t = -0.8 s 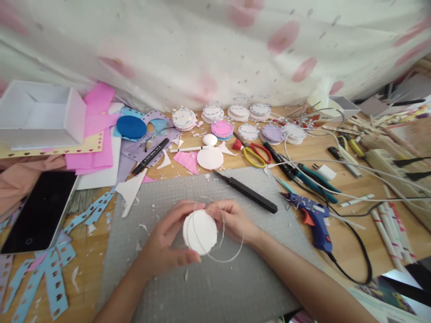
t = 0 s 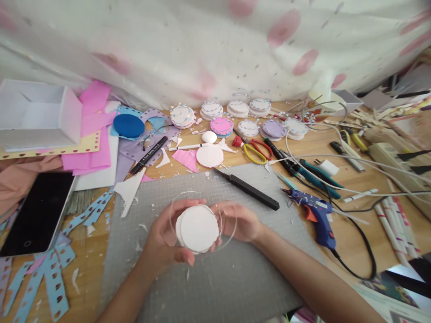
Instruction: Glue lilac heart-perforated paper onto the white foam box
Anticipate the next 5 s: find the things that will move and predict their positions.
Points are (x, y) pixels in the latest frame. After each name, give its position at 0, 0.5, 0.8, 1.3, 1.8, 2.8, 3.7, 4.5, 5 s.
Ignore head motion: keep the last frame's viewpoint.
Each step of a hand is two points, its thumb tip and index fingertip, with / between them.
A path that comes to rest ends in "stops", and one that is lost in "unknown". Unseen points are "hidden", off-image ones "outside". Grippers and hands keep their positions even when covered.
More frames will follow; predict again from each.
white foam disc with wire loop: (198, 229) (201, 231) (199, 233) (174, 220) (191, 230) (188, 225) (185, 240) (186, 232) (188, 235)
right hand: (222, 212)/(207, 225) (221, 236)/(207, 231) (216, 235)/(205, 232) (210, 207)/(207, 208) (215, 204)/(216, 206) (214, 251)/(205, 243) (219, 251)/(210, 244) (211, 212)/(210, 206) (216, 216)/(209, 213)

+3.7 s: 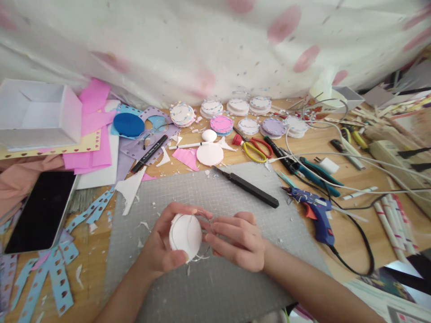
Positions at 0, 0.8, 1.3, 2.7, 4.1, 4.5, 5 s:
white foam disc with wire loop: (185, 237) (186, 229) (189, 232) (191, 237) (199, 226) (200, 225) (208, 225)
white foam box: (38, 115) (38, 115) (38, 115) (38, 115) (1, 113) outside (26, 164)
left hand: (186, 260)/(194, 215) (199, 247)/(192, 211) (198, 246)/(198, 212) (198, 253)/(204, 217) (67, 126)/(58, 116) (17, 165)/(23, 159) unknown
right hand: (218, 247)/(210, 241) (211, 210)/(210, 204) (216, 213)/(209, 211) (215, 217)/(211, 216) (210, 203)/(208, 202) (209, 202)/(208, 204) unknown

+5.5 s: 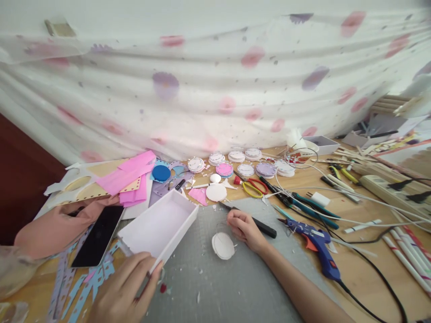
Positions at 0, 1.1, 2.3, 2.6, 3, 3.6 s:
white foam box: (160, 229) (180, 237) stops
pink and yellow paper sheets: (125, 178) (129, 174) (116, 171) (115, 169) (115, 167) (103, 175)
flat white foam sheet: (138, 206) (138, 206) (138, 206) (138, 206) (138, 206) (139, 175)
left hand: (156, 268)/(164, 270) (139, 178)/(126, 168) (126, 181)/(112, 179) (119, 188)/(116, 176) (121, 181)/(126, 174) (149, 196)/(150, 195)
right hand: (227, 218)/(230, 225) (220, 223)/(225, 228) (213, 250)/(205, 249) (212, 249)/(203, 247) (211, 247)/(198, 244) (211, 248)/(197, 242)

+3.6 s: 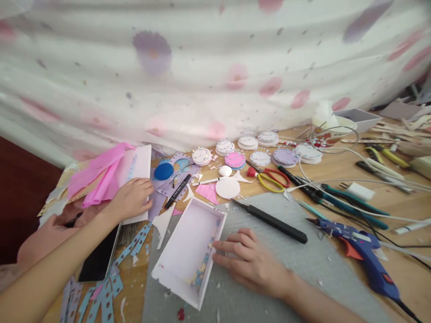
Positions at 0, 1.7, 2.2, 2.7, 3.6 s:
lilac heart-perforated paper: (172, 184) (167, 186) (183, 176) (185, 174) (192, 164)
thin-framed eyeglasses: (181, 174) (181, 174) (181, 174) (171, 166) (144, 143)
dark blue disc: (164, 171) (164, 171) (164, 171) (164, 171) (172, 190)
light blue paper with round cutout: (179, 163) (179, 163) (179, 163) (179, 163) (182, 181)
flat white foam sheet: (136, 175) (130, 179) (135, 188) stops
left hand: (151, 198)/(152, 197) (148, 197)/(154, 197) (182, 172)/(180, 168) unknown
right hand: (229, 263)/(212, 258) (176, 200)/(176, 193) (177, 199)/(176, 191) (184, 195)/(184, 189) (207, 167)/(200, 162)

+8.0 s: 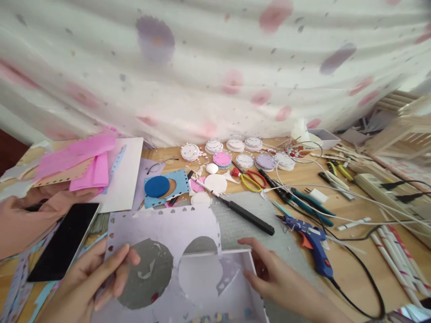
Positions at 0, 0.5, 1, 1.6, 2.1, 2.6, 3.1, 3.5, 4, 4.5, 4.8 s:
lilac heart-perforated paper: hidden hidden (195, 274) (208, 317) (228, 320) (215, 303) (221, 297) (218, 290) (221, 292) (211, 291) (214, 290)
small red craft punch: (235, 172) (235, 173) (232, 171) (236, 275) (230, 290) (218, 272) (225, 272) (218, 267) (212, 266) (212, 268) (215, 262)
right hand: (248, 270)/(238, 245) (240, 179)/(234, 178) (230, 174)/(230, 173) (233, 306)/(234, 294) outside/(237, 302) (217, 304)/(225, 288) (222, 288)/(229, 267) (214, 281)/(224, 270) (204, 283)/(228, 278) (210, 298)/(213, 274) (213, 281)/(215, 268)

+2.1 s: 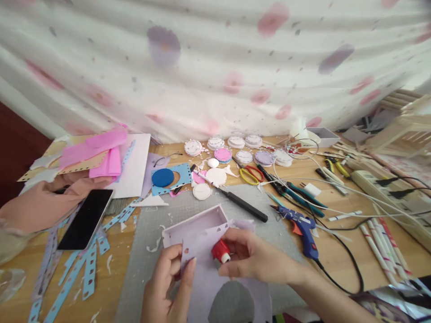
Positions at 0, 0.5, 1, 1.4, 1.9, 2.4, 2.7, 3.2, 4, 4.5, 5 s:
lilac heart-perforated paper: (219, 274) (209, 264) (215, 260) (212, 255) (214, 257) (206, 255) (209, 255) (210, 253) (210, 253) (201, 255) (210, 255)
small red craft punch: (221, 252) (212, 240) (218, 240) (212, 238) (208, 237) (207, 236) (210, 232) (210, 229) (206, 227) (215, 237) (213, 235)
left hand: (195, 259)/(187, 252) (193, 252)/(190, 248) (201, 252)/(200, 245) (214, 239)/(211, 236) (207, 239)/(207, 249) (194, 233)/(194, 234) (195, 238)/(192, 226) (200, 236)/(189, 223) (200, 234)/(190, 249) (187, 221)/(179, 240) (194, 228)/(197, 234)
right hand: (220, 280)/(226, 260) (210, 258)/(217, 252) (214, 248)/(222, 238) (208, 243)/(218, 241) (200, 245)/(220, 246) (204, 252)/(208, 241) (207, 242)/(210, 238) (207, 229)/(214, 236) (202, 231)/(210, 237) (210, 246)/(206, 234) (213, 243)/(213, 234)

